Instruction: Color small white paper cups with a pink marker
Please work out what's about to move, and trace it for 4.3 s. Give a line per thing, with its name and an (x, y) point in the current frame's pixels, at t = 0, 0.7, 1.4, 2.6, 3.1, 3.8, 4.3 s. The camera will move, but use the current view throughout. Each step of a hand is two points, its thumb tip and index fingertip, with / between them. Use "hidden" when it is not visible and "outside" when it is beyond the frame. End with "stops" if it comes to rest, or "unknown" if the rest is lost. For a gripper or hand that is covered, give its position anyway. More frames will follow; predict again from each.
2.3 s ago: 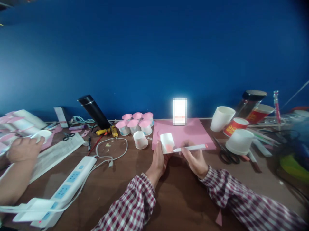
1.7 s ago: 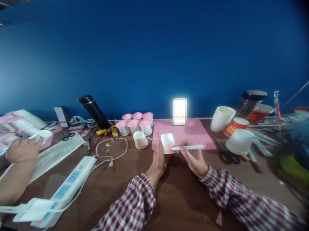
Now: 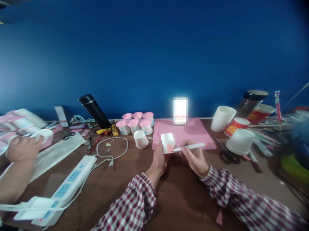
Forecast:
pink marker with white barrel: (190, 147) (190, 145) (189, 146) (190, 145) (190, 151) (185, 158) (186, 158)
right hand: (182, 145)/(182, 148) (183, 144)/(183, 145) (182, 144)/(182, 147) (183, 142)/(183, 144) (179, 149)/(178, 146) (177, 155)/(172, 150) (177, 153)/(174, 149)

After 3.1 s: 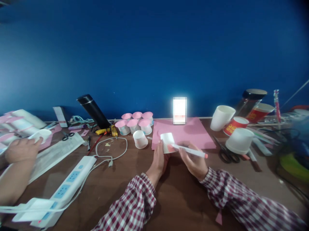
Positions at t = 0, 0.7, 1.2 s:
pink marker with white barrel: (189, 150) (184, 158) (185, 157)
right hand: (179, 149)/(177, 146) (177, 154)/(172, 150) (177, 153)/(173, 149)

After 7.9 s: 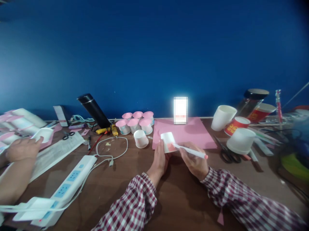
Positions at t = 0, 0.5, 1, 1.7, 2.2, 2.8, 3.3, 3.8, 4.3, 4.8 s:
pink marker with white barrel: (190, 151) (190, 153) (190, 151) (195, 147) (193, 147) (192, 148) stops
right hand: (181, 149)/(178, 147) (180, 150)/(177, 149) (180, 149)/(177, 148) (186, 144)/(184, 143) (184, 145)/(183, 145) (182, 147)/(180, 145) (182, 148)/(179, 147) stops

